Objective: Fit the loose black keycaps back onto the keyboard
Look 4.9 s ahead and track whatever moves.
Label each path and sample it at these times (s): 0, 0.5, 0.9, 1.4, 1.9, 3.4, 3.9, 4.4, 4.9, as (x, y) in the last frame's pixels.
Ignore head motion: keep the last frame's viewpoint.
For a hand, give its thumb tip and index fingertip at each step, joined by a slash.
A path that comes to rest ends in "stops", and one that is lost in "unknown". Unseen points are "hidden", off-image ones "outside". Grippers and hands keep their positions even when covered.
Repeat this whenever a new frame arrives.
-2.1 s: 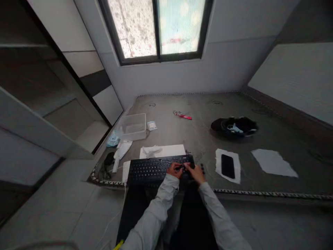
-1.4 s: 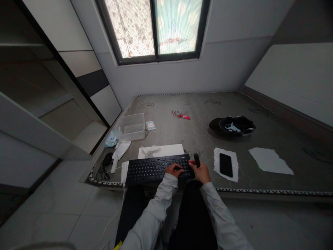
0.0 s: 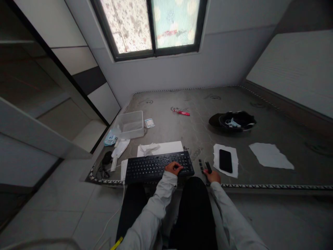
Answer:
black-handled prying tool: (209, 167) (208, 167) (210, 166) (207, 154) (194, 152) (188, 159) (191, 158) (188, 155) (185, 157)
left hand: (182, 167)/(179, 167) (182, 167)/(180, 167) (182, 167)/(180, 167) (180, 165)/(180, 162) (180, 166)/(181, 160) (181, 163)/(180, 160) (181, 163)/(180, 161) (177, 160)/(178, 159) (176, 160)/(178, 159)
right hand: (204, 171)/(204, 172) (204, 171)/(205, 172) (206, 168)/(207, 171) (200, 152)/(198, 158) (188, 149)/(189, 157) (182, 155)/(184, 162) (185, 153)/(185, 160) (183, 156)/(184, 159) (179, 160)/(179, 160)

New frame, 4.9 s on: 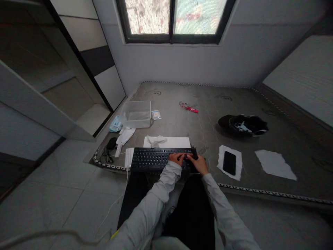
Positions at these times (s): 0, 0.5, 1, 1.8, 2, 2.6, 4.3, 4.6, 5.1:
black-handled prying tool: (194, 153) (205, 153) (205, 151) (203, 154) (205, 151) (214, 152) hidden (206, 158) (194, 156)
black keycap: (186, 156) (198, 155) (204, 155) (202, 158) (202, 158) (202, 158) (202, 158) hidden hidden
right hand: (188, 156)/(187, 155) (199, 156)/(198, 154) (203, 155)/(203, 155) (201, 157)/(204, 158) (203, 153)/(204, 156) (208, 147)/(207, 156) unknown

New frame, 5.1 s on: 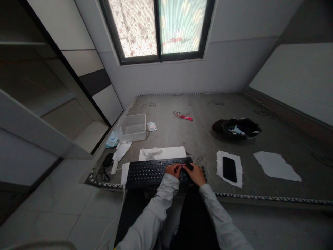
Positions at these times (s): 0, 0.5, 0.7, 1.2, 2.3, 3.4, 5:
black-handled prying tool: (189, 166) (201, 165) (213, 166) (204, 166) (204, 166) (204, 166) (201, 174)
black keycap: (182, 167) (194, 165) (206, 169) (202, 170) (201, 170) hidden hidden
left hand: (181, 167)/(182, 166) (180, 168)/(183, 166) (180, 168)/(183, 167) (180, 168)/(183, 167) (180, 168)/(183, 167) (184, 173)/(186, 172) (185, 171)/(185, 171)
right hand: (184, 165)/(184, 165) (195, 166)/(194, 165) (207, 169)/(207, 168) (202, 170)/(202, 170) (202, 169)/(203, 170) (198, 161)/(195, 168) (194, 165)/(193, 174)

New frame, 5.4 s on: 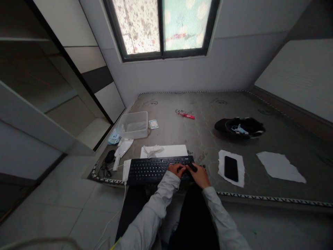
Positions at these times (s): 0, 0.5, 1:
right hand: (188, 166)/(187, 167) (186, 172)/(186, 169) (186, 172)/(187, 170)

